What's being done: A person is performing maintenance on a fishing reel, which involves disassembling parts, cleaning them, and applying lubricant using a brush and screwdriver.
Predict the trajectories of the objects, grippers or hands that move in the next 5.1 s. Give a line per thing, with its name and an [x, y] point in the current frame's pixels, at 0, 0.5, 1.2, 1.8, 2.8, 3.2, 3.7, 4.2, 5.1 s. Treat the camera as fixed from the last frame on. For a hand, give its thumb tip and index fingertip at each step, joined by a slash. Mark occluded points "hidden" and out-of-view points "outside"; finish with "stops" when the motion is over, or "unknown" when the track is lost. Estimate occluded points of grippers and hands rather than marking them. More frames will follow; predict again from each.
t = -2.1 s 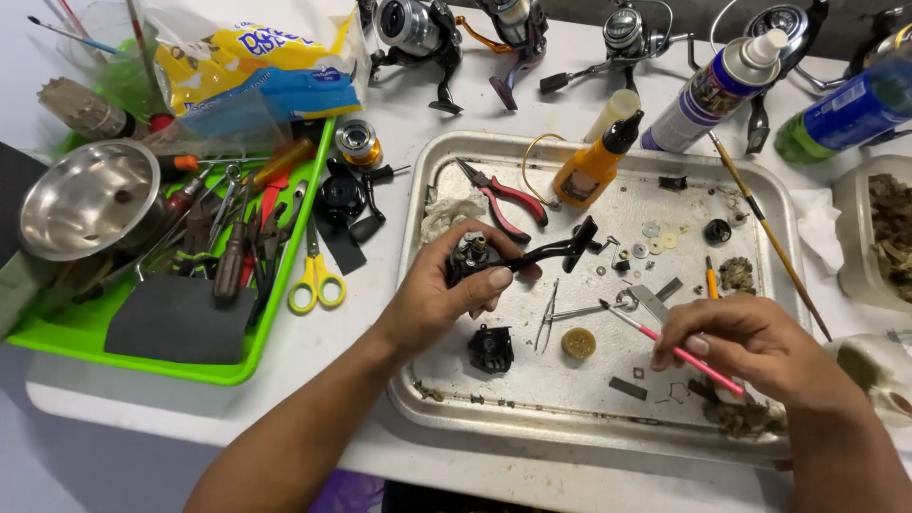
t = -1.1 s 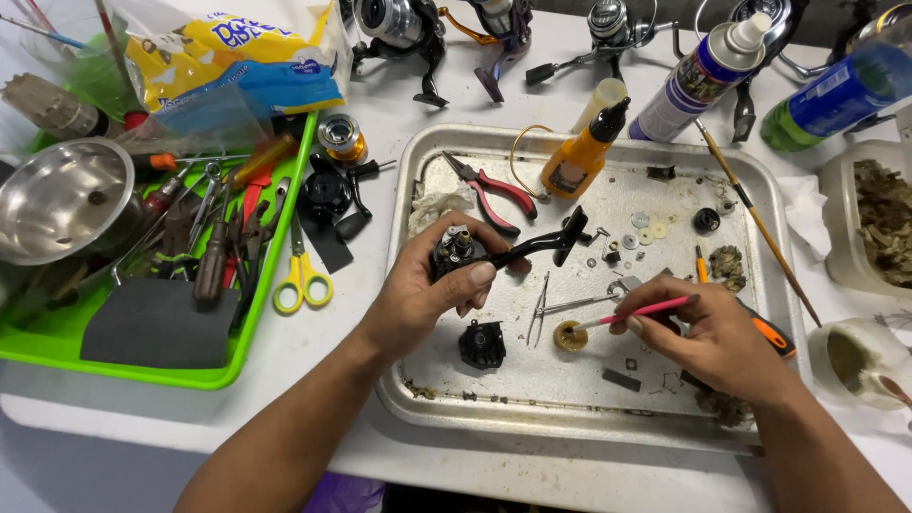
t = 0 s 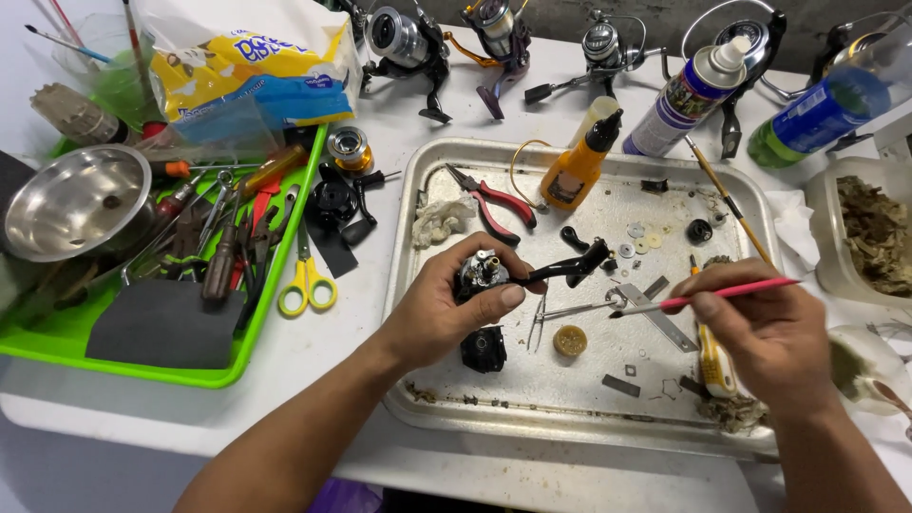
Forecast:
black fishing reel body: [483, 276] [514, 314] [512, 315] [512, 314] [459, 253] [453, 249] [451, 246] [446, 247] [494, 301]
pink-handled brush: [698, 298] [689, 301] [656, 302] [660, 332] [664, 278] [654, 328] [666, 307] [592, 295] [615, 255]
thin metal reel shaft: [574, 309] [574, 309] [574, 309] [574, 309] [574, 309] [574, 309] [574, 309] [562, 314] [579, 264]
left hand: [525, 293]/[523, 277] [552, 336]/[552, 314] [554, 339]/[549, 316] [554, 333]/[551, 318] [501, 268]/[493, 248] [496, 262]/[488, 244] [494, 258]/[486, 241] [491, 254]/[481, 242] [548, 308]/[539, 295]
right hand: [699, 306]/[692, 293] [687, 302]/[680, 289] [648, 307]/[637, 292] [643, 338]/[630, 326] [661, 331]/[628, 262] [669, 369]/[629, 351] [667, 335]/[652, 320] [592, 325]/[585, 308] [573, 276]/[566, 262]

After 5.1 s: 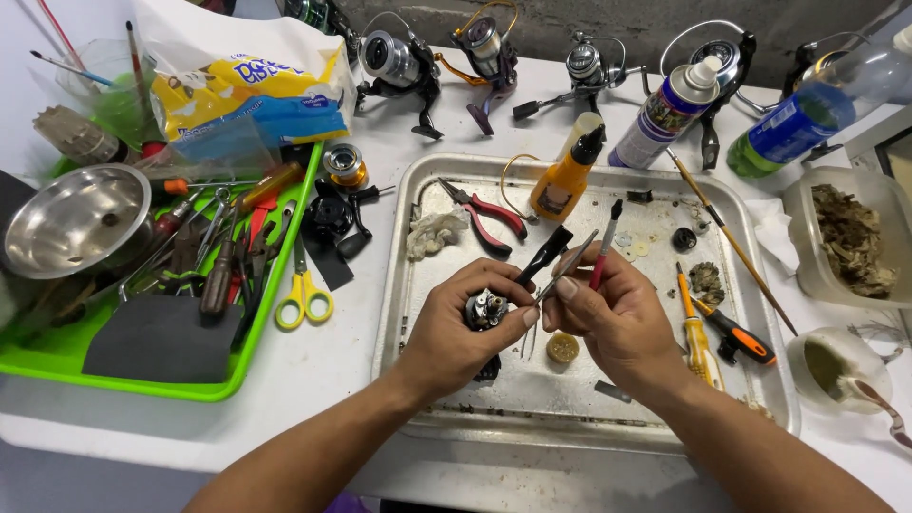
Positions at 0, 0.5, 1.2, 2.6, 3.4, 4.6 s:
black fishing reel body: [484, 309] [473, 296] [475, 300] [483, 309] [488, 318] [495, 328]
pink-handled brush: [600, 262] [614, 275] [602, 273] [595, 285] [620, 281] [623, 294]
thin metal reel shaft: [564, 271] [540, 251] [544, 250] [549, 254] [559, 265] [552, 279]
left hand: [537, 314]/[528, 303] [515, 296]/[513, 294] [518, 302]/[517, 300] [531, 316]/[523, 314] [532, 323]/[523, 319] [500, 319]/[510, 316]
right hand: [560, 283]/[553, 270] [609, 288]/[609, 272] [606, 288]/[605, 269] [601, 300]/[600, 288] [619, 289]/[623, 282] [627, 300]/[635, 301]

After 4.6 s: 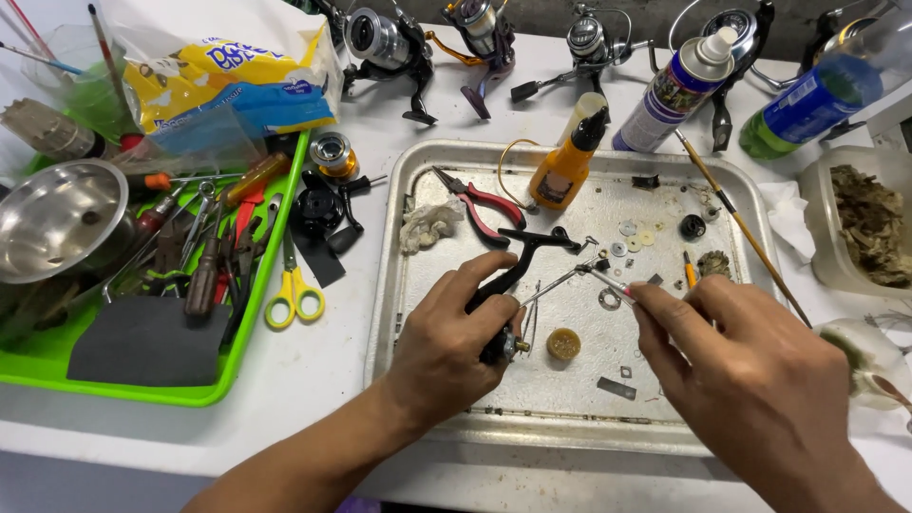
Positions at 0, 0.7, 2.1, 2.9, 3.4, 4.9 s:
black fishing reel body: [494, 328] [497, 328] [460, 289] [488, 311] [507, 351] [498, 348]
pink-handled brush: [631, 295] [653, 286] hidden [607, 362] stops
thin metal reel shaft: [553, 285] [557, 285] [556, 246] [571, 269] [538, 278] [512, 282]
left hand: [500, 318]/[510, 316] [508, 314]/[512, 315] [511, 295]/[507, 292] [541, 338]/[536, 321] [492, 363]/[553, 364] [468, 277]/[542, 343]
right hand: [635, 298]/[644, 298] [671, 297]/[662, 274] [580, 324]/[576, 303] [580, 282]/[582, 260] [553, 238]/[555, 240] [516, 258]/[521, 272]

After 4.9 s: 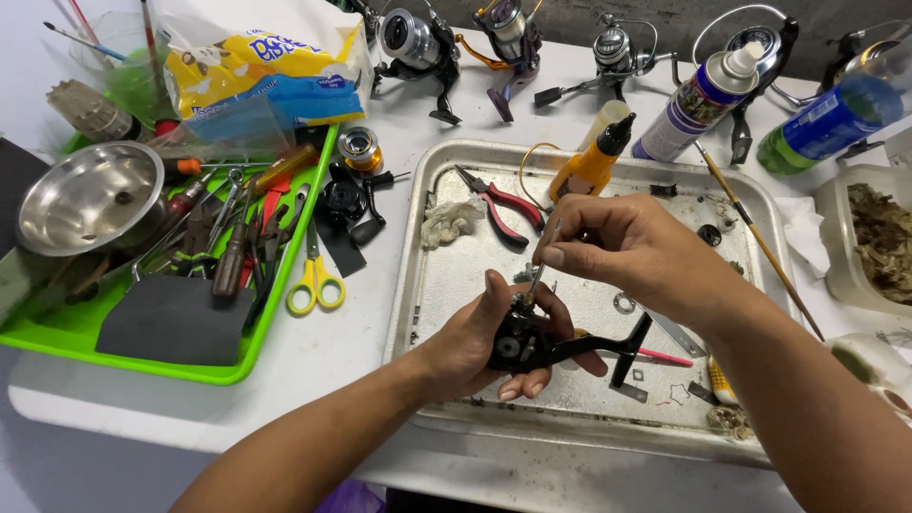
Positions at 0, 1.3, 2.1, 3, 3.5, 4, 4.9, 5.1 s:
black fishing reel body: [520, 342] [461, 272] [452, 260] [503, 319] [488, 302] [444, 266] [459, 272] [460, 272]
thin metal reel shaft: [536, 279] [441, 205] [421, 181] [515, 252] [496, 216] [423, 175] [444, 184] [447, 183]
left hand: [495, 271]/[562, 340] [411, 207]/[486, 243] [393, 192]/[480, 223] [474, 242]/[543, 307] [459, 225]/[522, 284] [393, 195]/[472, 238] [415, 202]/[486, 247] [416, 202]/[487, 248]
right hand: [542, 256]/[545, 270] [631, 202]/[627, 220] [510, 364]/[517, 356] [520, 208]/[524, 229] [572, 165]/[552, 168] [517, 369]/[515, 334] [521, 363]/[518, 337] [513, 363]/[510, 343]

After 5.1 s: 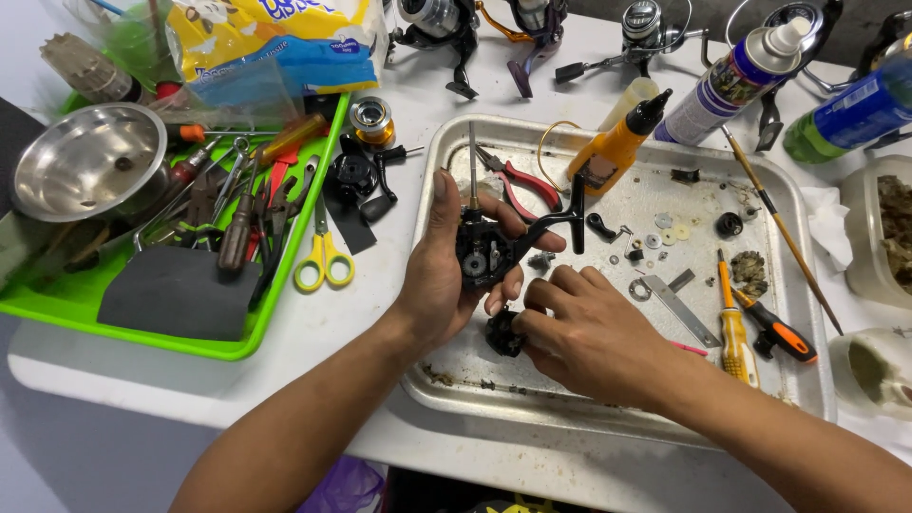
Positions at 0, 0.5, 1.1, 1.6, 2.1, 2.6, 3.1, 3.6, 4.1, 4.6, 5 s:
black fishing reel body: [483, 252] [484, 255] [491, 248] [506, 257] [511, 262] [514, 271] [516, 272] [517, 275] [521, 278] stops
thin metal reel shaft: [473, 158] [475, 161] [459, 165] [467, 182] [476, 183] [491, 189] [499, 191] [505, 193] [516, 196] stops
small silver slider piece: hidden hidden [537, 337] [519, 265] [513, 279] [519, 287] [522, 287] [521, 293] [524, 294] stops
left hand: [441, 177]/[511, 228] [445, 181]/[514, 230] [453, 188]/[517, 217] [461, 207]/[530, 224] [465, 208]/[538, 227] [474, 214]/[546, 237] [479, 215]/[551, 240] [479, 214]/[552, 242] [489, 219]/[560, 249] stops
right hand: [527, 348]/[525, 327] [527, 356]/[530, 340] [542, 344]/[550, 329] [523, 254]/[534, 262] [529, 282]/[530, 278] [531, 289]/[539, 280] [524, 287]/[541, 280] [526, 299]/[534, 288] [531, 305]/[541, 300] [530, 300]/[540, 292] [542, 304]/[551, 293]

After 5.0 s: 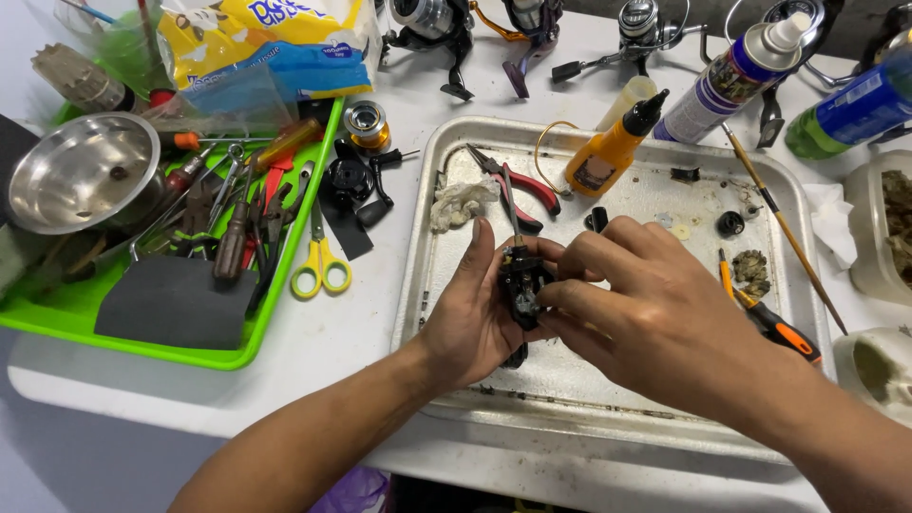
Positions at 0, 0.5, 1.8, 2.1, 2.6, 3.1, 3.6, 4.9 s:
black fishing reel body: [523, 286] [519, 282] [502, 278] [455, 242] [412, 211] [385, 199] [389, 193] [442, 228]
thin metal reel shaft: [510, 201] [506, 202] [484, 192] [421, 153] [347, 120] [310, 111] [313, 110] [494, 163]
small silver slider piece: [526, 302] hidden [499, 292] [461, 256] [419, 226] [393, 214] [390, 205] [439, 239]
crumpled white rag: [462, 204] [462, 204] [462, 204] [462, 204] [462, 204] [462, 204] [450, 197] [595, 163]
left hand: [479, 221]/[559, 256] [478, 227]/[552, 250] [468, 214]/[536, 249] [393, 179]/[484, 211] [354, 157]/[439, 163] [316, 136]/[413, 142] [369, 143]/[418, 135] [410, 168]/[468, 167]
right hand: [539, 311]/[547, 300] [531, 309]/[537, 295] [645, 270]/[660, 274] [714, 270]/[734, 253] [779, 406]/[775, 383] [753, 370]/[757, 338] [428, 212]/[428, 205] [629, 141]/[627, 130]

